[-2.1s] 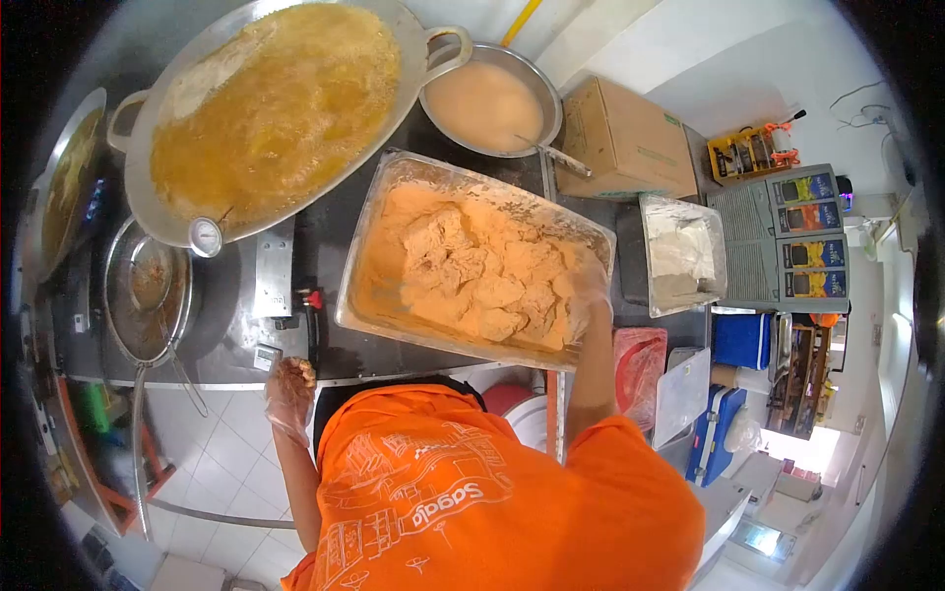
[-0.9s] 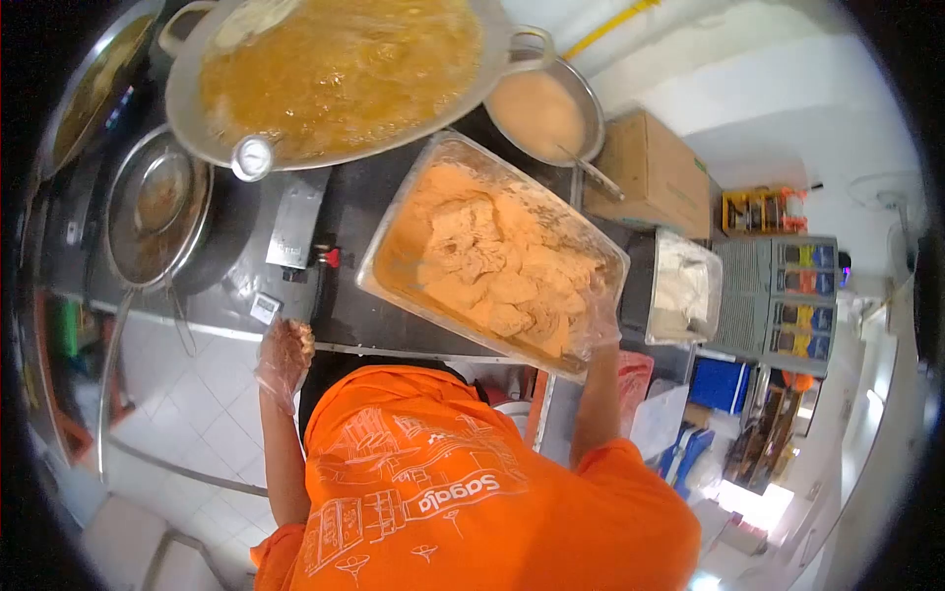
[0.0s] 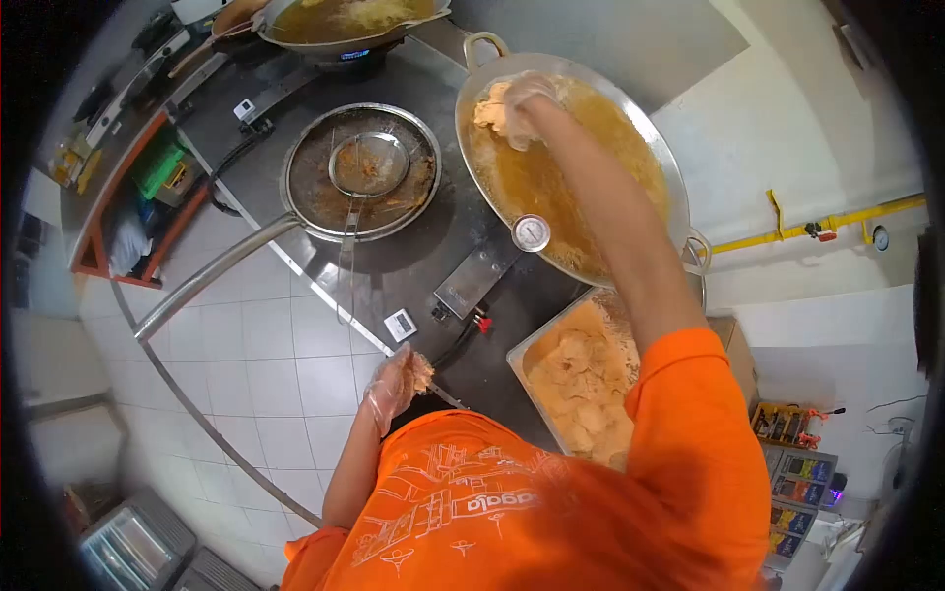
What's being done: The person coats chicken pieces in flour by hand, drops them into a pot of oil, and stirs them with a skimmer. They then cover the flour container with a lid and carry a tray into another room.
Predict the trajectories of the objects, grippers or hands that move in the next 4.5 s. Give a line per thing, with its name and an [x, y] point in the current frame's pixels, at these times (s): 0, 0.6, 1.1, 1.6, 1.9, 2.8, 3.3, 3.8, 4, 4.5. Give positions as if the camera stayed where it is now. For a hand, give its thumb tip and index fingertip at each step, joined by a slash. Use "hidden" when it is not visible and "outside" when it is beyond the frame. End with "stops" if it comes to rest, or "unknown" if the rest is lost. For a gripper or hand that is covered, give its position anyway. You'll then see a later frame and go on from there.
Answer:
flour-coated chicken piece: hidden [661, 444] [607, 446] [604, 458] [606, 460] [593, 461] [731, 301] [667, 152] hidden hidden
left hand: [405, 345]/[419, 360] [421, 354]/[427, 367] [516, 333]/[505, 349] [528, 344]/[513, 360] [521, 344]/[510, 360] [472, 344]/[474, 360] [482, 343]/[482, 362] [445, 327]/[454, 346] [468, 325]/[472, 345] [520, 346]/[508, 344]
right hand: [517, 116]/[518, 103] [701, 336]/[698, 317] [606, 444]/[618, 428] [598, 457]/[616, 448] [601, 460]/[616, 456] [601, 462]/[606, 454] [723, 293]/[719, 284] [661, 144]/[670, 144] [698, 112]/[704, 113] [627, 420]/[631, 421]

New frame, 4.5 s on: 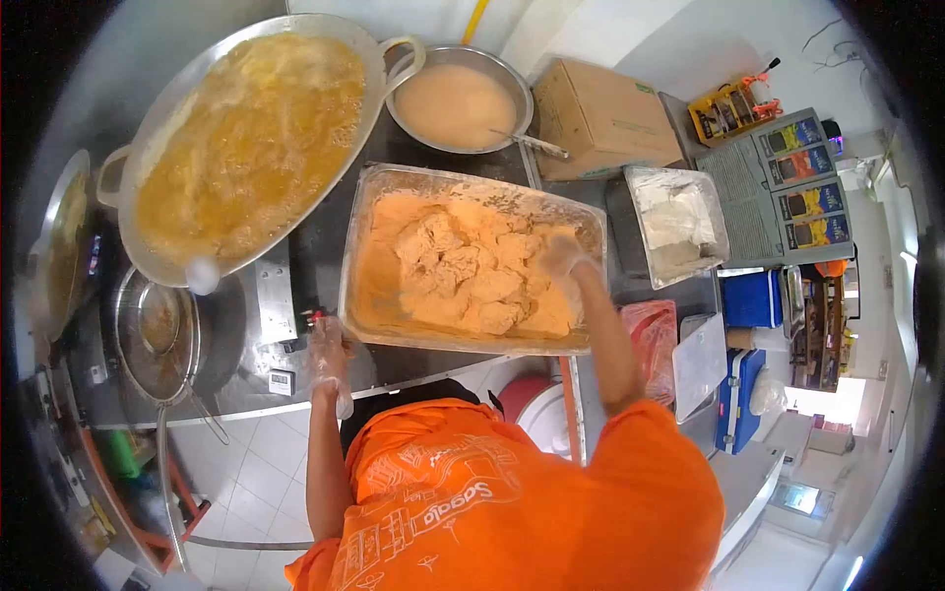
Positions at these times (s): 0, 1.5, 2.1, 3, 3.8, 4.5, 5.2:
flour-coated chicken piece: [549, 257] [562, 292] [432, 110] hidden hidden hidden hidden
flour-coated chicken piece: hidden hidden hidden hidden [522, 252] [502, 249] [342, 145]
left hand: [333, 320]/[336, 320] [341, 328]/[353, 332] [338, 338]/[342, 344] [349, 334]/[341, 331] stops
right hand: [536, 253]/[544, 247] [553, 277]/[550, 268] [439, 95]/[432, 89] [219, 9]/[241, 3] [515, 258]/[527, 245] [492, 236]/[503, 223] [370, 146]/[366, 121]

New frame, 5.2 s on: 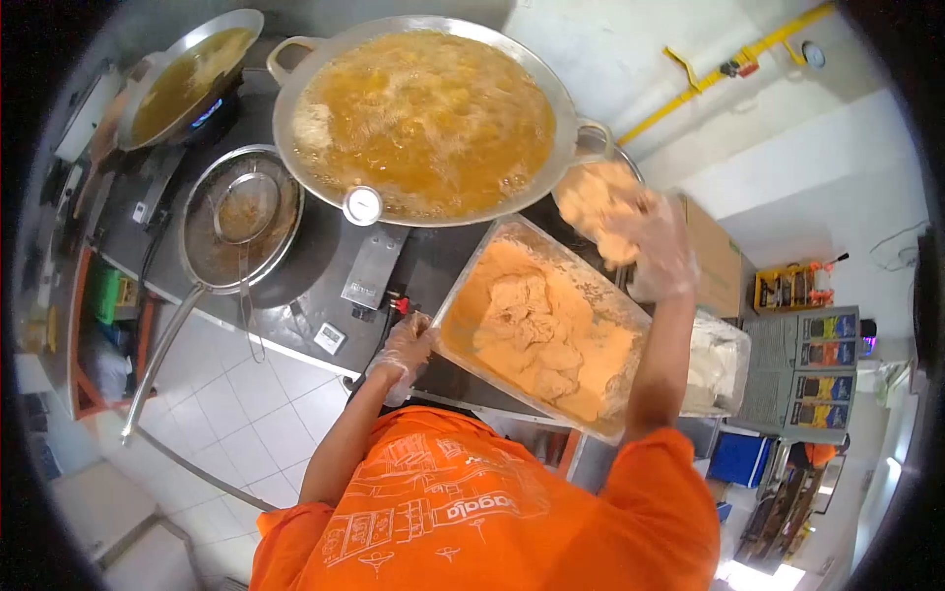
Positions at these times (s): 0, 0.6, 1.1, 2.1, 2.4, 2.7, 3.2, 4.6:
flour-coated chicken piece: [600, 207] [483, 180] hidden hidden hidden hidden hidden hidden
flour-coated chicken piece: hidden hidden [569, 363] [580, 388] [610, 362] [606, 375] [612, 372] [630, 230]
right hand: [608, 217]/[603, 196] [565, 173]/[563, 169] [580, 395]/[575, 374] [574, 395]/[586, 379] [602, 374]/[610, 357] [604, 380]/[609, 373] [602, 369]/[607, 361] [644, 226]/[650, 219]

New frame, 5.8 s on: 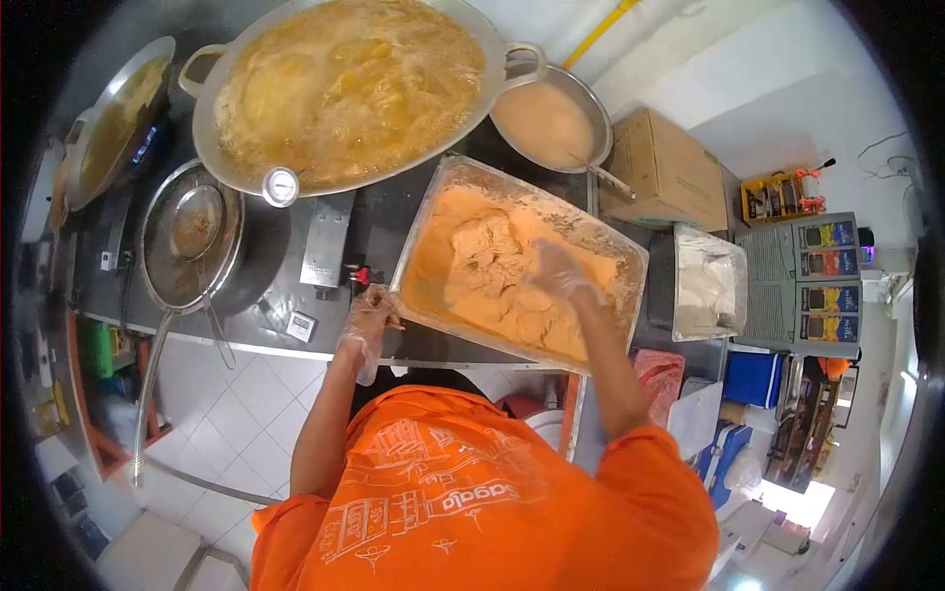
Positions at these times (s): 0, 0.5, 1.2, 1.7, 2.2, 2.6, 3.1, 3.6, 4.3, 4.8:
flour-coated chicken piece: [509, 266] [514, 273] [477, 242] [528, 154] [440, 65] hidden hidden hidden hidden hidden
flour-coated chicken piece: hidden hidden [444, 257] [444, 257] [444, 257] [444, 257] [443, 266] [560, 307] [546, 308] [580, 135]
right hand: [526, 272]/[530, 241] [509, 277]/[510, 254] [483, 253]/[482, 226] [524, 157]/[522, 137] [462, 38]/[469, 31] [478, 228]/[487, 219] [442, 273]/[448, 253] [547, 319]/[554, 286] [542, 311]/[549, 286] [577, 132]/[582, 101]

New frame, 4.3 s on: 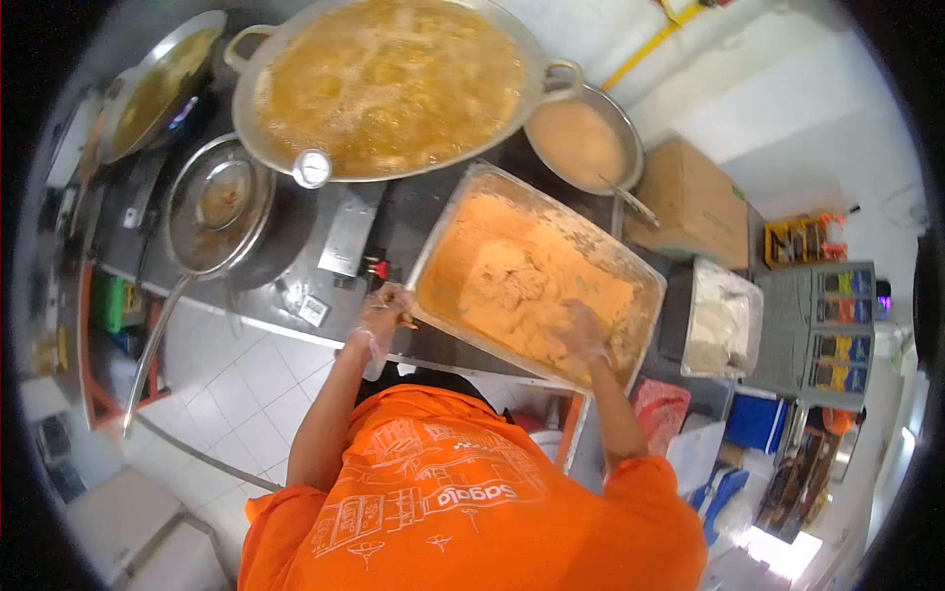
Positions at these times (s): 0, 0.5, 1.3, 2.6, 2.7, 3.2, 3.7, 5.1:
flour-coated chicken piece: [558, 325] [608, 152] hidden hidden hidden hidden hidden hidden
flour-coated chicken piece: hidden hidden hidden [575, 350] [566, 351] [547, 339] [568, 325] [253, 121]
left hand: [407, 294]/[406, 297] [408, 294]/[406, 300] [350, 298]/[353, 306] [341, 276]/[353, 281] [340, 278]/[352, 282] [340, 281]/[346, 282] [345, 283]/[351, 285] [326, 282]/[342, 282]
right hand: [554, 328]/[564, 304] [605, 149]/[613, 120] outside [565, 338]/[569, 325] [556, 349]/[561, 338] [529, 332]/[543, 329] [555, 316]/[570, 308] [241, 101]/[254, 84]

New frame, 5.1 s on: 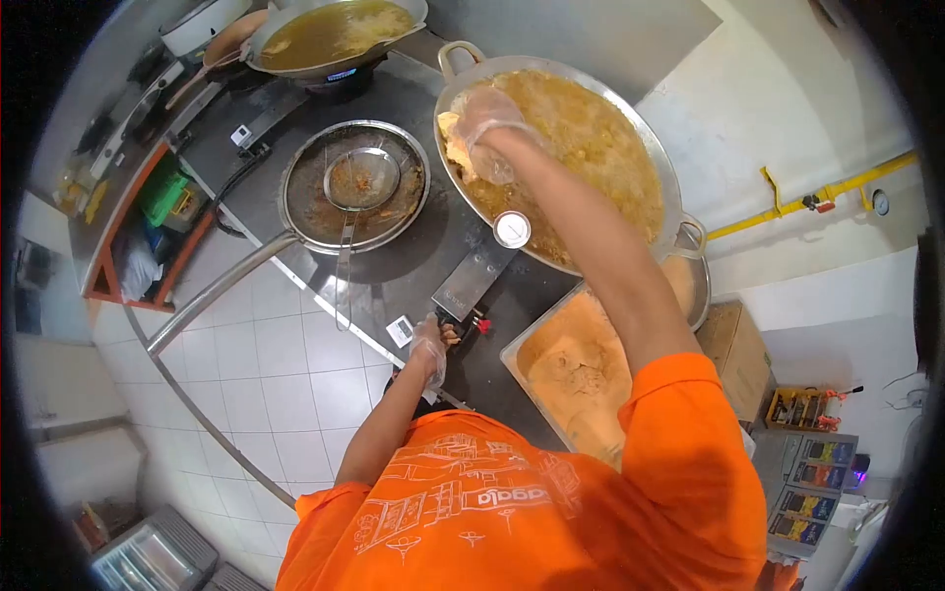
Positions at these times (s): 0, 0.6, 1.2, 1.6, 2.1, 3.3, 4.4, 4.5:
flour-coated chicken piece: hidden hidden [574, 410] [583, 423] [558, 404] [630, 448] [639, 439] [636, 439]
left hand: [430, 313]/[443, 320] [437, 316]/[447, 323] [512, 350]/[512, 343] [511, 357]/[509, 352] [510, 371]/[507, 366] stops
right hand: [461, 119]/[474, 110] [617, 373]/[628, 365] [564, 423]/[583, 415] [572, 429]/[575, 422] [545, 408]/[556, 398] [630, 437]/[633, 434] [637, 424]/[639, 425] [636, 428]/[637, 431]

